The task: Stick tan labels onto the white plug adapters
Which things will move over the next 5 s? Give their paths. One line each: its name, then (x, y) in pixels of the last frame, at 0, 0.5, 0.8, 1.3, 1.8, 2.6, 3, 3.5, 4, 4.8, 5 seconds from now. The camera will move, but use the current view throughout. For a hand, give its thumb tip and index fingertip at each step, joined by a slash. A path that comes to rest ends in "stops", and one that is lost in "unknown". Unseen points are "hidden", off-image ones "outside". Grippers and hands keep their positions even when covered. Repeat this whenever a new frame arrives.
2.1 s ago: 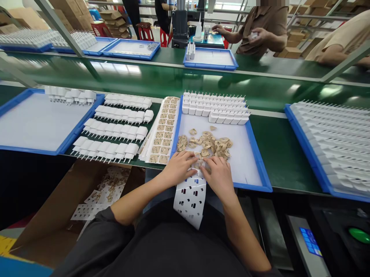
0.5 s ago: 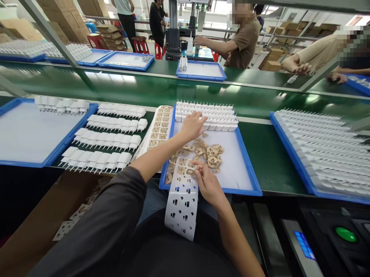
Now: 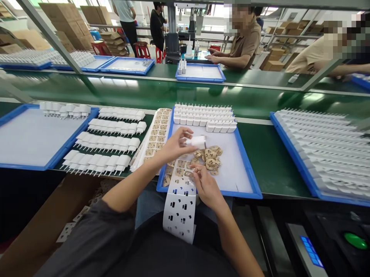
white plug adapter: (197, 142) (178, 164) (177, 166) (183, 171) (181, 173) stops
tan label: (190, 166) (190, 169) (192, 169) (207, 165) (187, 173) (186, 174) (185, 173) (185, 174) (186, 175) (184, 177) (183, 175)
left hand: (197, 149)/(193, 134) (182, 165)/(182, 158) (184, 166)/(181, 158) (190, 179)/(188, 165) (190, 181)/(187, 169) (190, 181)/(188, 169) (189, 180)/(187, 169) (190, 180)/(187, 169) (190, 180)/(185, 169) (188, 179)/(183, 172) (187, 179)/(181, 171)
right hand: (195, 173)/(193, 175) (194, 173)/(194, 173) (196, 170)/(196, 171) (202, 168)/(204, 170) (192, 171)/(193, 172) (192, 171)/(193, 172) (190, 170)/(192, 172) (190, 170)/(192, 172) (192, 170)/(193, 166) (188, 174)/(186, 169) (184, 179)/(185, 168)

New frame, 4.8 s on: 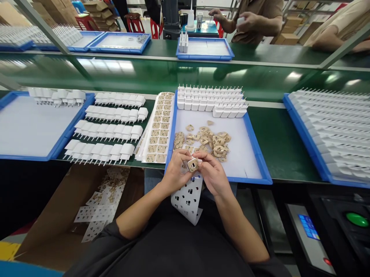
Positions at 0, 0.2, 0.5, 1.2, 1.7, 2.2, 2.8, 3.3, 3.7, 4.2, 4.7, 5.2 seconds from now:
white label backing sheet: (187, 195) (187, 195) (187, 195) (187, 195) (187, 195) (185, 189) (185, 188) (187, 184) (170, 172) (149, 171) (141, 178) (151, 186)
white plug adapter: (193, 164) (191, 163) (191, 164) (192, 164) (191, 157) (153, 95) (151, 93) (149, 98) stops
tan label: (193, 165) (191, 163) (192, 165) (193, 165) (215, 152) hidden hidden hidden hidden hidden hidden hidden
left hand: (197, 167)/(192, 160) (196, 167)/(190, 159) (195, 167)/(191, 160) (198, 169)/(192, 160) (197, 165)/(189, 153) (159, 99)/(151, 91) (156, 94)/(150, 91) (186, 162)/(180, 171) (165, 159)/(169, 156) (143, 157)/(147, 151) (138, 160)/(143, 155) (154, 165)/(159, 160)
right hand: (197, 163)/(194, 157) (193, 167)/(193, 156) (192, 163)/(193, 156) (199, 161)/(197, 161) (210, 154)/(209, 148) (192, 169)/(190, 169) (188, 179)/(189, 172) (196, 177)/(191, 171) (208, 166)/(202, 164) (177, 169)/(172, 160) (184, 154)/(180, 147) (178, 156)/(176, 150)

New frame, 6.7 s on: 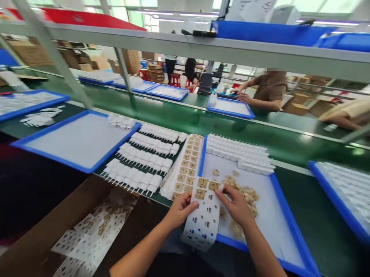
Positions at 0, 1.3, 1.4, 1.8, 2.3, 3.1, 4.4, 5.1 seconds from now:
white label backing sheet: (203, 213) (215, 217) (214, 216) (216, 215) (217, 214) (216, 198) stops
white plug adapter: (242, 164) (231, 197) (229, 202) (222, 202) (229, 204) (225, 208) (218, 208) (216, 213)
tan label: hidden (211, 190) (211, 191) (215, 195) (221, 200) (257, 214) (228, 218) (222, 218)
left hand: (200, 203)/(203, 198) (204, 201)/(199, 194) (204, 202)/(200, 196) (211, 212)/(209, 207) (208, 193)/(202, 206) (222, 210)/(233, 200) (223, 219)/(222, 195) (216, 221)/(218, 204)
right hand: (217, 191)/(221, 199) (235, 199)/(237, 195) (232, 206)/(234, 204) (221, 212)/(220, 206) (214, 219)/(210, 218) (251, 217)/(248, 216) (233, 216)/(233, 216) (229, 214)/(229, 214)

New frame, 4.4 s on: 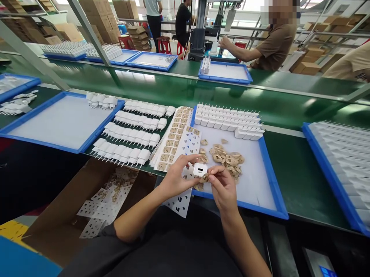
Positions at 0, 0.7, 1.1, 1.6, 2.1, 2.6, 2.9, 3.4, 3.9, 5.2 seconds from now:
white plug adapter: (200, 170) (198, 174) (198, 174) (197, 175) (196, 175) (196, 173) (195, 174) (197, 175) (196, 170) (77, 130)
tan label: (206, 177) (199, 177) (198, 176) (197, 176) (196, 177) (196, 174) (195, 175) (197, 179) (196, 179) hidden
left hand: (203, 178)/(201, 158) (196, 181)/(197, 167) (196, 181)/(197, 167) (196, 180)/(198, 169) (195, 180)/(199, 170) (195, 180)/(191, 171) (197, 179)/(192, 173) (197, 180)/(198, 180) (196, 177)/(192, 167) (90, 121)/(84, 125)
right hand: (210, 175)/(211, 174) (206, 173)/(206, 173) (205, 173)/(205, 173) (202, 173)/(204, 173) (201, 171)/(202, 173) (197, 180)/(202, 168) (202, 174)/(200, 171) (201, 173)/(202, 173) (205, 179)/(204, 180) (186, 186)/(183, 175)

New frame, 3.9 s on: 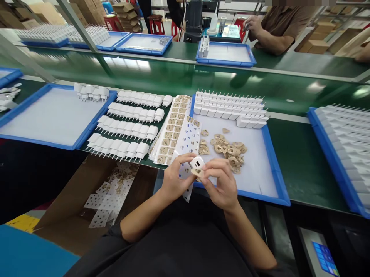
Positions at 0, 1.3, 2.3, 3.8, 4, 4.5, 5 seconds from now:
white label backing sheet: (186, 150) (183, 167) (194, 172) (221, 178) (222, 178) (219, 178) (218, 178)
white plug adapter: (197, 163) (68, 126) (77, 128) stops
left hand: (198, 170)/(193, 159) (81, 115)/(76, 120) (202, 144)/(206, 132) (206, 154)/(209, 130) stops
right hand: (207, 172)/(206, 173) (188, 178)/(185, 168) (204, 194)/(197, 194) (214, 142)/(212, 138) (210, 139)/(209, 138) (210, 140)/(207, 137) (213, 136)/(208, 133)

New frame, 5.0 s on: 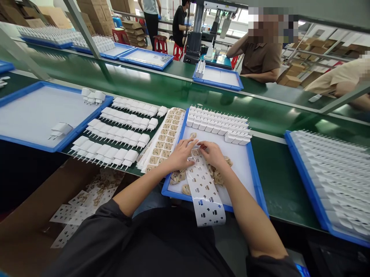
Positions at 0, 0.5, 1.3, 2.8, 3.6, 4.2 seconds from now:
white label backing sheet: (204, 191) (204, 188) (199, 193) (206, 208) (197, 213) (191, 200)
tan label: hidden hidden hidden (224, 185) (243, 217) (228, 214)
left hand: (194, 162)/(198, 141) (197, 151)/(196, 150) (191, 152)/(186, 160) (200, 189)/(200, 187) (203, 188)/(196, 195) (181, 179)/(173, 186)
right hand: (202, 149)/(197, 145) (201, 148)/(199, 148) (193, 163)/(192, 165) (220, 190)/(222, 184) (201, 197)/(194, 194) (231, 211)/(237, 210)

